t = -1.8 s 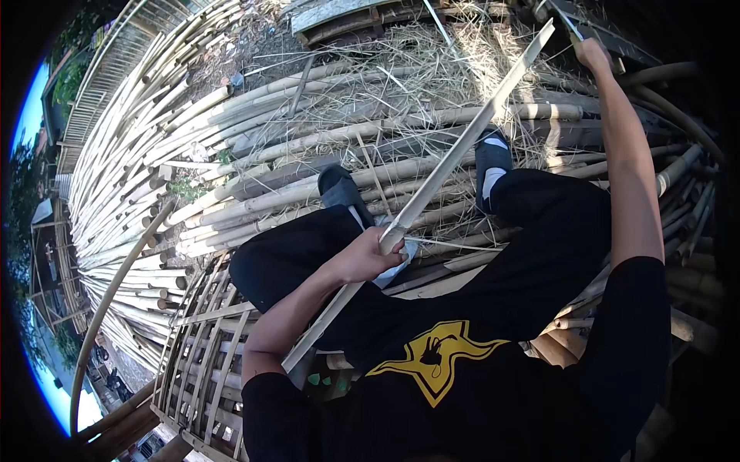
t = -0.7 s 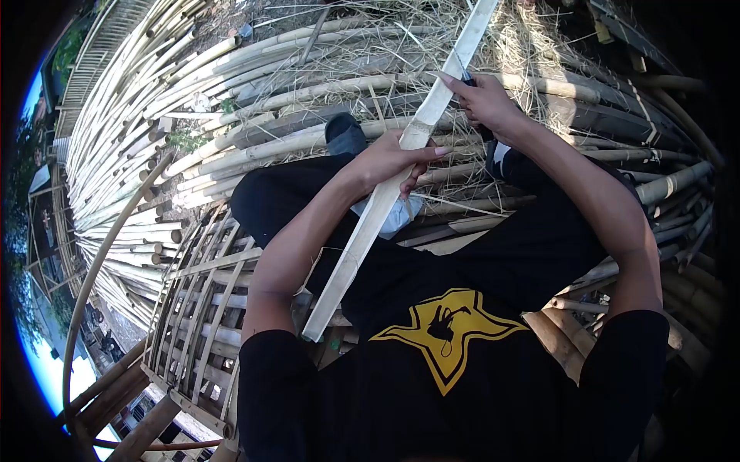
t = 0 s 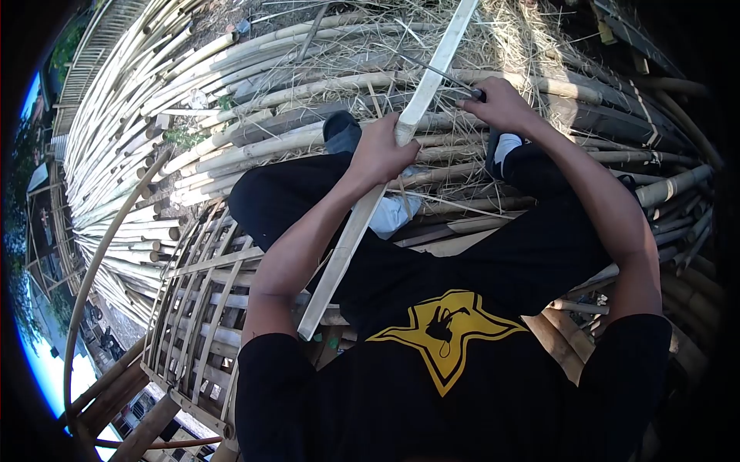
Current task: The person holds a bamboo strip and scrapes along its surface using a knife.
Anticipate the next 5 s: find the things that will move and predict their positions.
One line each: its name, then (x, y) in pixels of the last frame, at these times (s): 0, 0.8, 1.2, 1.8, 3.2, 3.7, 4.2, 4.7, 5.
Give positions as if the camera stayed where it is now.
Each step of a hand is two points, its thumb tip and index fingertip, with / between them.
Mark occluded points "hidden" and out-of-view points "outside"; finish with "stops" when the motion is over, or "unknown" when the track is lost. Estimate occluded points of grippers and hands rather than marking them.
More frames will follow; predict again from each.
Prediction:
long flat bamboo strip: (387, 165) (387, 168) (384, 179) (389, 163) (396, 151) (397, 166) (410, 171) (407, 159) (400, 151)
knife with black handle: (449, 79) (424, 114) (427, 112) (497, 47) (419, 95) (418, 129) (481, 86) (473, 69) (450, 85)
left hand: (416, 141)/(405, 129) (422, 132)/(419, 139) (419, 137)/(415, 143) (407, 163)/(408, 164) (428, 143)/(417, 147) (425, 146)/(407, 151) (423, 173)/(412, 170) (414, 169)/(408, 165) (411, 155)/(402, 157)
right hand: (455, 101)/(483, 111) (446, 128)/(464, 129) (457, 117)/(462, 113) (521, 68)/(525, 69) (423, 117)/(444, 125) (449, 145)/(461, 144) (498, 105)/(503, 109) (483, 92)/(499, 95) (467, 101)/(479, 97)

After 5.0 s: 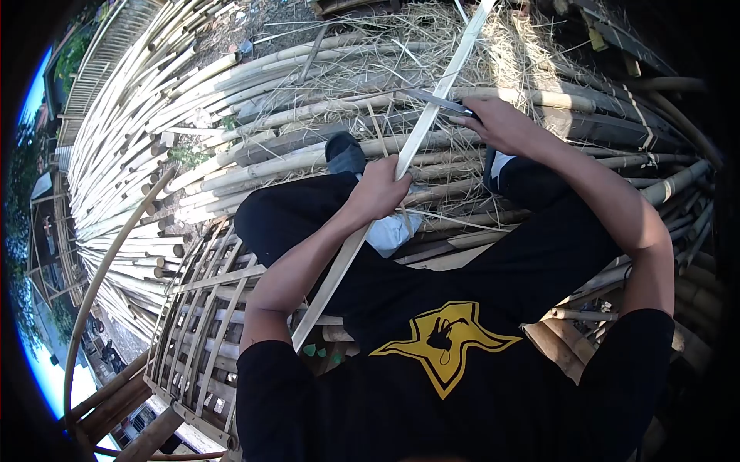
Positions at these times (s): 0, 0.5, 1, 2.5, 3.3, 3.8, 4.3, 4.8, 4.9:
long flat bamboo strip: (399, 170) (398, 176) (391, 173) (407, 163) (408, 170) (413, 161) (427, 170) (370, 199) (349, 187)
knife with black handle: (444, 104) (447, 117) (447, 97) (487, 58) (517, 56) (513, 57) (527, 59) (642, 88) (628, 89)
left hand: (409, 174)/(401, 175) (409, 177)/(398, 175) (408, 167)/(395, 165) (409, 184)/(406, 191) (401, 202)/(399, 208) (408, 193)/(403, 200) (401, 220)/(394, 224) (353, 266)/(341, 269) (355, 226)/(344, 233)
right hand: (460, 119)/(472, 114) (470, 121)/(481, 123) (473, 98)/(484, 95) (502, 67)/(512, 78) (530, 63)/(542, 68) (522, 65)/(539, 88) (539, 65)/(550, 68) (635, 97)/(636, 99) (627, 97)/(629, 99)

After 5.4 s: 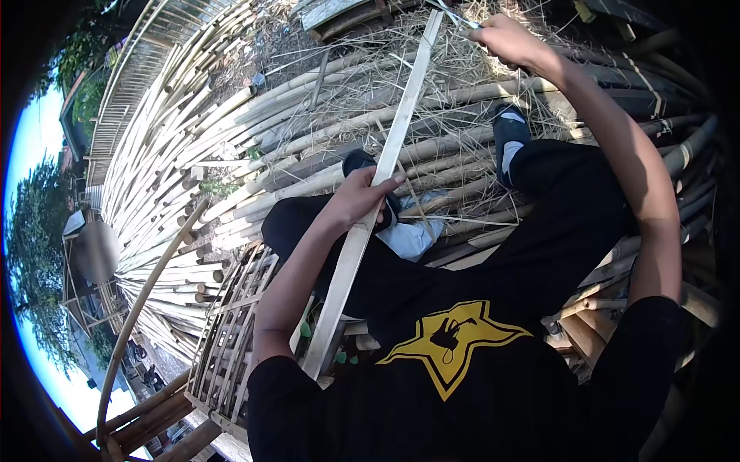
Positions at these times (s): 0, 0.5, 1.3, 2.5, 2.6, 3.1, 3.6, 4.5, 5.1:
long flat bamboo strip: (378, 189) (384, 175) (401, 176) (418, 177) (416, 174) (400, 160) (398, 171) (418, 160) (418, 137)
knife with black handle: (462, 20) (417, 79) (462, 62) (494, 24) (490, 23) (454, 9) (442, 56) (487, 11) (469, 7)
left hand: (404, 178)/(392, 193) (408, 151)/(402, 158) (423, 180)/(416, 182) (424, 188)/(421, 218) (424, 177)/(426, 205) (417, 132)/(423, 152) (415, 125)/(423, 152) (427, 135)/(436, 160) (445, 82)/(445, 108)
right hand: (467, 33)/(490, 49) (435, 97)/(455, 99) (487, 77)/(496, 77) (472, 22)/(481, 38) (466, 21)/(473, 36) (457, 32)/(485, 43) (475, 65)/(485, 67) (463, 5)/(477, 21) (483, 25)/(508, 40)

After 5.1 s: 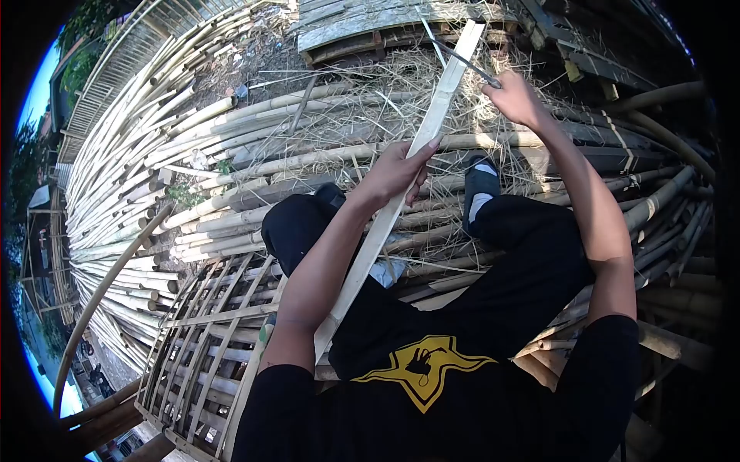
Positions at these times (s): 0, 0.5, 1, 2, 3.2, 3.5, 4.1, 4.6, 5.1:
long flat bamboo strip: (401, 191) (391, 199) (390, 216) (382, 205) (395, 217) (394, 224) (405, 229) (397, 210) (382, 215)
knife with black handle: (472, 66) (449, 89) (449, 101) (590, 101) (461, 109) (454, 115) (504, 89) (588, 101) (456, 100)
left hand: (437, 142)/(431, 165) (424, 156)/(410, 147) (426, 166)/(410, 160) (405, 184)/(397, 176) (439, 172)/(429, 180) (434, 169)/(428, 185) (447, 177)/(437, 192) (433, 168)/(426, 187) (423, 151)/(418, 168)
right hand: (481, 86)/(501, 102) (467, 103)/(482, 106) (478, 111)/(488, 114) (589, 116)/(592, 117) (481, 118)/(496, 118) (479, 127)/(485, 128) (523, 99)/(530, 98) (590, 119)/(596, 122) (482, 111)/(495, 112)

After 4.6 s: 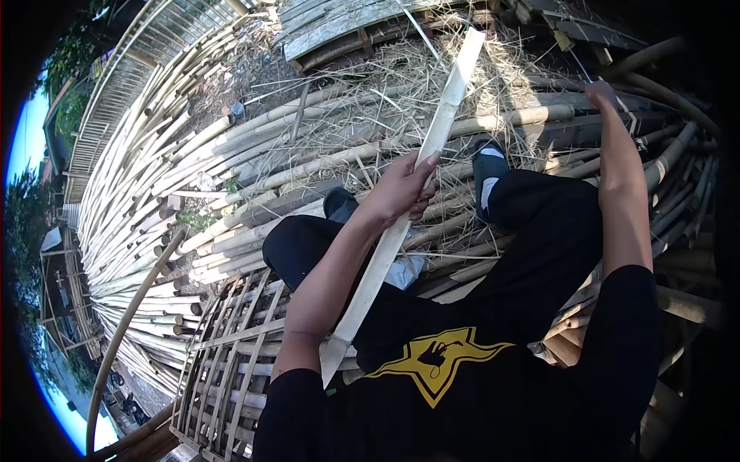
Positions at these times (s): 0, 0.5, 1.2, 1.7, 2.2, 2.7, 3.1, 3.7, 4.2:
long flat bamboo strip: (407, 208) (393, 215) (400, 234) (409, 235) (401, 227) (394, 226) (396, 229) (385, 217) (388, 220)
knife with black handle: (583, 69) (451, 88) (444, 108) (477, 83) (527, 79) (432, 110) (439, 113) (474, 78) (437, 105)
left hand: (437, 161)/(434, 181) (425, 145)/(423, 162) (436, 154)/(432, 173) (447, 160)/(443, 177) (435, 161)/(433, 179) (422, 157)/(420, 174) (427, 167)/(422, 180) (413, 162)/(411, 177) (411, 162)/(411, 177)
right hand: (588, 87)/(594, 90) (479, 95)/(492, 94) (473, 113)/(481, 115) (501, 89)/(506, 88) (519, 84)/(531, 93) (449, 113)/(463, 120) (465, 105)/(480, 112) (488, 86)/(502, 96) (457, 109)/(469, 113)

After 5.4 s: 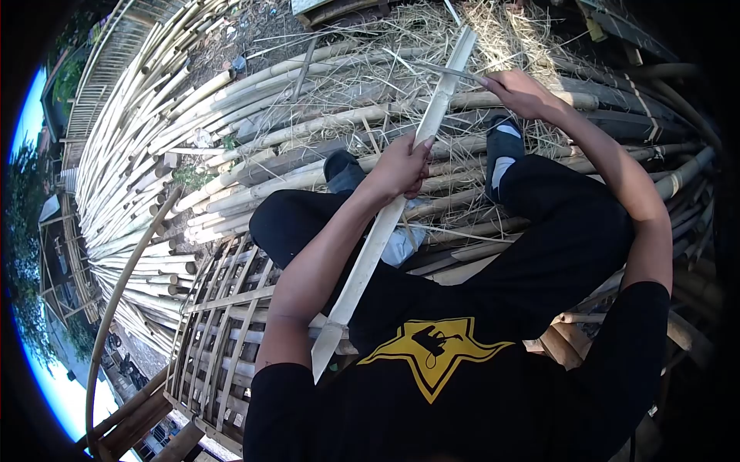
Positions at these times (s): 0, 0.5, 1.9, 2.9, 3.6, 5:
long flat bamboo strip: (395, 202) (390, 204) (389, 209) (394, 228) (393, 223) (394, 214)
knife with black handle: (459, 74) (489, 60) (489, 67) (488, 105) (572, 72) (505, 72)
left hand: (433, 141)/(427, 156) (428, 141)/(420, 155) (423, 148)/(414, 160) (435, 176)/(424, 186) (427, 181)/(417, 186) (434, 157)/(426, 171)
right hand: (480, 81)/(500, 96) (512, 65)/(528, 71) (510, 69)/(531, 77) (501, 106)/(519, 108) (570, 73)/(578, 78) (522, 75)/(534, 68)

